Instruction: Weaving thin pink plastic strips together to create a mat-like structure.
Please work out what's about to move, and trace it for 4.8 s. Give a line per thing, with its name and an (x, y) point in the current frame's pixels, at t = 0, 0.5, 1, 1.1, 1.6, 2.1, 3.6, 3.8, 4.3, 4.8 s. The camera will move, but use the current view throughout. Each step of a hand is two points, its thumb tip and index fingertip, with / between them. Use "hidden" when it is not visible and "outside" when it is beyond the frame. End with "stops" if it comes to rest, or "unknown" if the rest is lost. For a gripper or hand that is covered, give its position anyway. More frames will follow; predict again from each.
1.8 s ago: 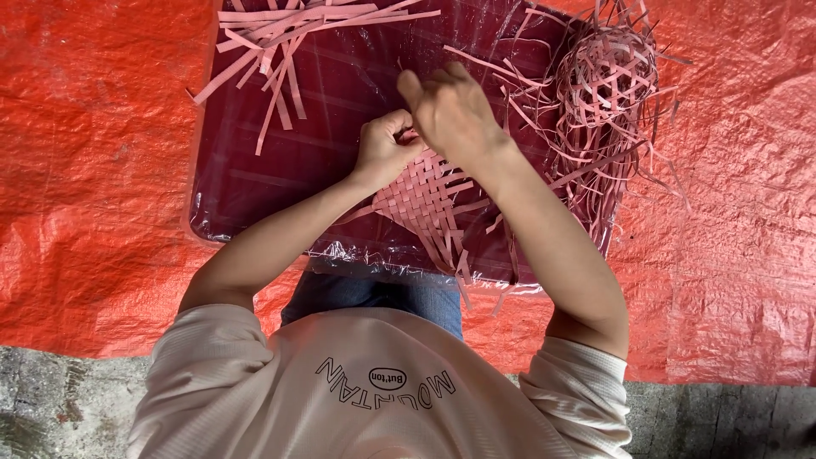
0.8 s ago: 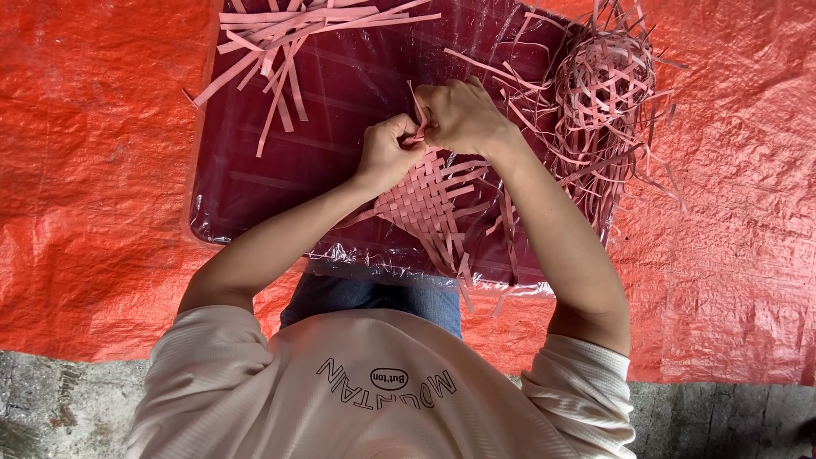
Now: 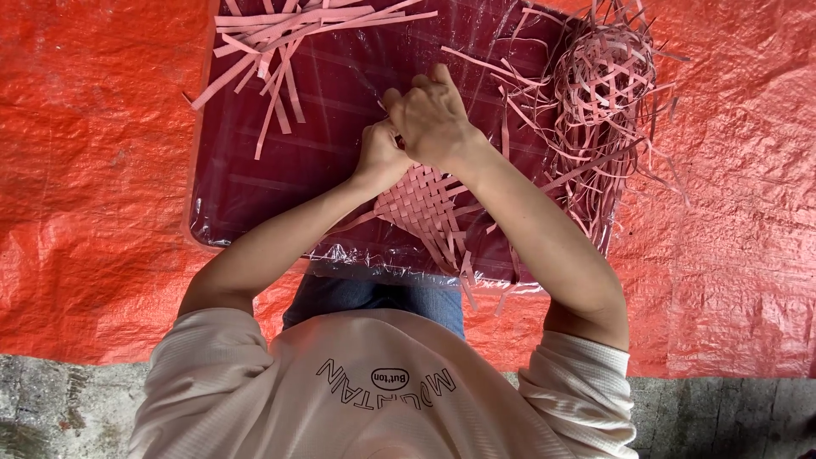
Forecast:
pink woven mat: (421, 199) (421, 202) (417, 198) (417, 198) (414, 196) (420, 194) (419, 188) (419, 179) (417, 163) (411, 165)
left hand: (422, 149)/(408, 151) (420, 147)/(409, 145) (415, 143)/(407, 143) (414, 143)/(409, 141) (414, 135)/(412, 137) (416, 141)/(402, 145) (427, 145)/(424, 129) (420, 134)/(420, 114) (413, 113)/(386, 116) (410, 112)/(400, 115)
right hand: (425, 132)/(404, 121) (404, 110)/(388, 101) (435, 135)/(415, 126) (433, 118)/(416, 118) (417, 131)/(430, 127) (425, 121)/(432, 118) (425, 122)/(430, 114) (449, 117)/(452, 103) (456, 131)/(465, 112) (421, 109)/(411, 105)

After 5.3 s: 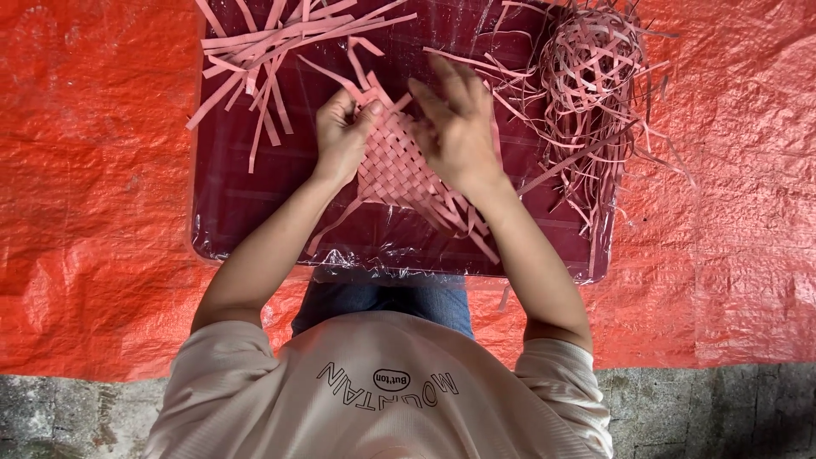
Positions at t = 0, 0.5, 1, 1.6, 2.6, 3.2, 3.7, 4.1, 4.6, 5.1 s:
pink woven mat: (394, 159) (388, 127) (389, 130) (394, 131) (390, 130) (391, 131) (392, 149) (400, 165) stops
left hand: (380, 103)/(379, 99) (336, 77)/(333, 86) (344, 80)/(342, 87) (351, 80)/(349, 79) (349, 79)/(344, 57) (350, 76)/(344, 64) (365, 87)/(362, 72) (393, 107)/(393, 96) (399, 109)/(399, 100) (400, 103)/(403, 98)
right hand: (404, 116)/(410, 81) (405, 198)/(407, 200) (399, 138)/(393, 126) (401, 140)/(415, 119) (397, 142)/(397, 144) (394, 149)/(386, 130) (517, 166)/(537, 115) (422, 161)/(421, 116) (417, 177)/(420, 137) (414, 155)/(423, 140)

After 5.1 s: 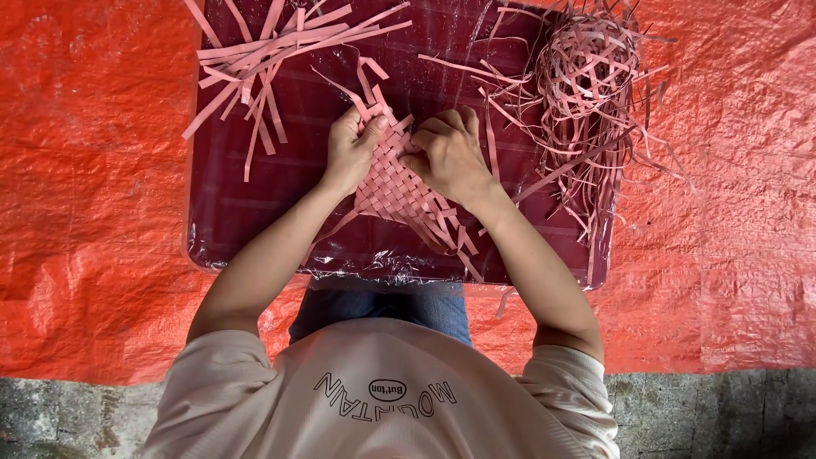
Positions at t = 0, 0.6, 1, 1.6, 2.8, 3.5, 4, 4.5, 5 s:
pink woven mat: (393, 177) (395, 181) (393, 184) (402, 186) (402, 193) stops
left hand: (390, 114)/(393, 109) (391, 122)/(391, 114) (390, 132)/(384, 128) (381, 163)/(371, 128) (390, 166)/(385, 120) (393, 161)/(384, 122) (390, 163)/(383, 123) (393, 163)/(364, 115) (397, 162)/(386, 124)
right hand: (406, 165)/(415, 150) (403, 165)/(412, 157) (404, 173)/(416, 140) (407, 172)/(407, 129) (404, 166)/(404, 119) (391, 129)/(394, 127) (400, 112)/(394, 127) (397, 122)/(394, 111) (397, 118)/(396, 123)

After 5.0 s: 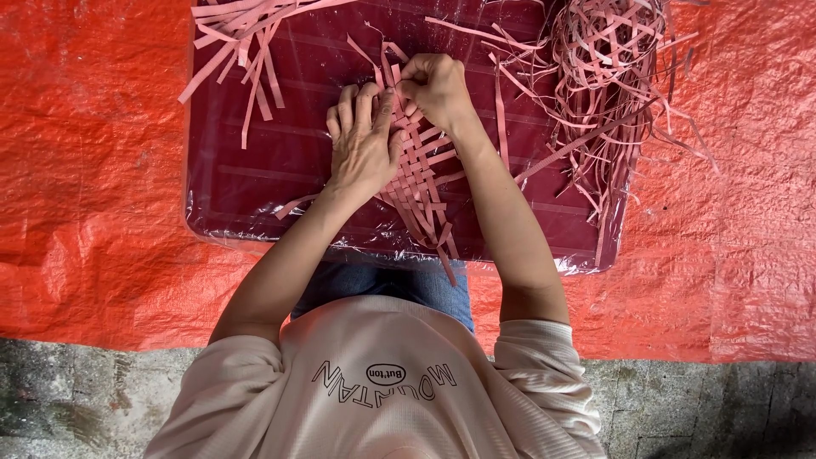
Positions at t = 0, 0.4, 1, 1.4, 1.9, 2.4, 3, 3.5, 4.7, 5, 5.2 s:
left hand: (401, 132)/(390, 91) (396, 142)/(408, 100) (385, 143)/(407, 102) (387, 141)/(407, 103) (421, 141)/(406, 104) (424, 151)/(404, 103) (422, 142)/(406, 103) (419, 145)/(406, 103) stops
right hand: (402, 85)/(400, 90) (417, 82)/(399, 73) (438, 116)/(427, 107) (450, 133)/(443, 115) (432, 188)/(437, 180) (438, 187)/(427, 178) (435, 170)/(425, 159) (422, 137)/(416, 130) (403, 83)/(392, 86) (414, 92)/(390, 85) (406, 88)/(387, 80)

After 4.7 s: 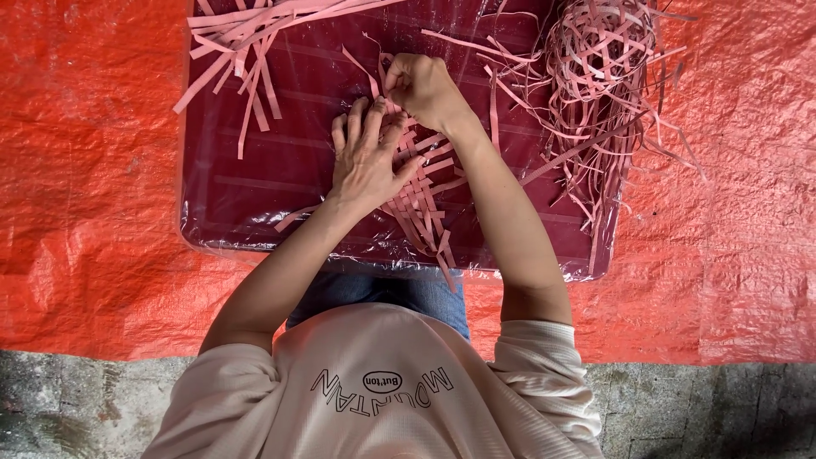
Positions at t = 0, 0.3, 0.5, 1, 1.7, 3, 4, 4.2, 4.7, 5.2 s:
straight pink strip: (493, 121) (493, 121) (493, 121) (493, 121) (493, 121) hidden (498, 96) (507, 131) (536, 228) (566, 243)
bent thin pink strip: (511, 232) (511, 232) (511, 232) (511, 232) (511, 232) (511, 232) (511, 232) (511, 232) (511, 232) (539, 222)
right hand: (399, 95)/(389, 98) (410, 104)/(387, 98) (403, 100)/(384, 93) (403, 97)/(393, 89) (401, 91)/(380, 83) (432, 103)/(430, 88) (507, 128)/(492, 119) (505, 133)/(504, 120) (522, 191)/(506, 198) (540, 180)/(534, 199)

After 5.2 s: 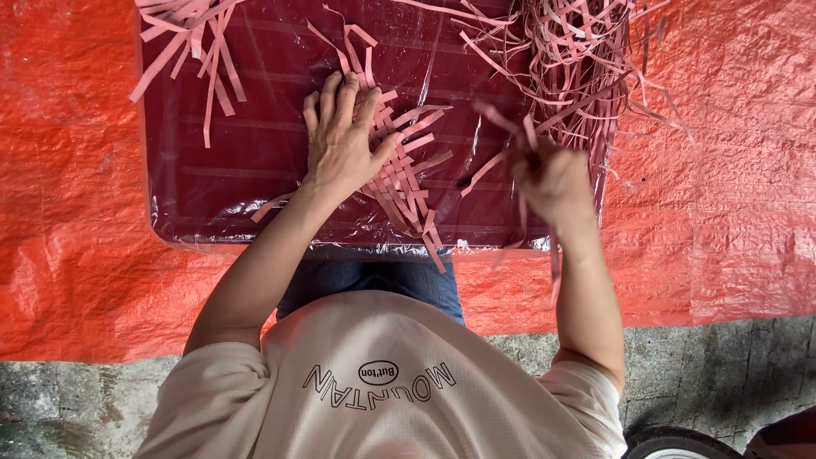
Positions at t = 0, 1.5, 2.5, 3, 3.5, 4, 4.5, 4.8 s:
straight pink strip: (548, 210) hidden hidden hidden (481, 162) (460, 112) (434, 112) (423, 104)
bent thin pink strip: (522, 191) (541, 196) (541, 196) (541, 196) hidden hidden hidden hidden
left hand: (398, 137)/(375, 88) (410, 190)/(373, 83) stops
right hand: (523, 148)/(518, 169) (413, 179)/(425, 168) (411, 174)/(409, 158) (408, 170)/(422, 131) (430, 120)/(456, 137) (417, 76)/(417, 70) (365, 73)/(362, 75) (369, 68)/(366, 79)

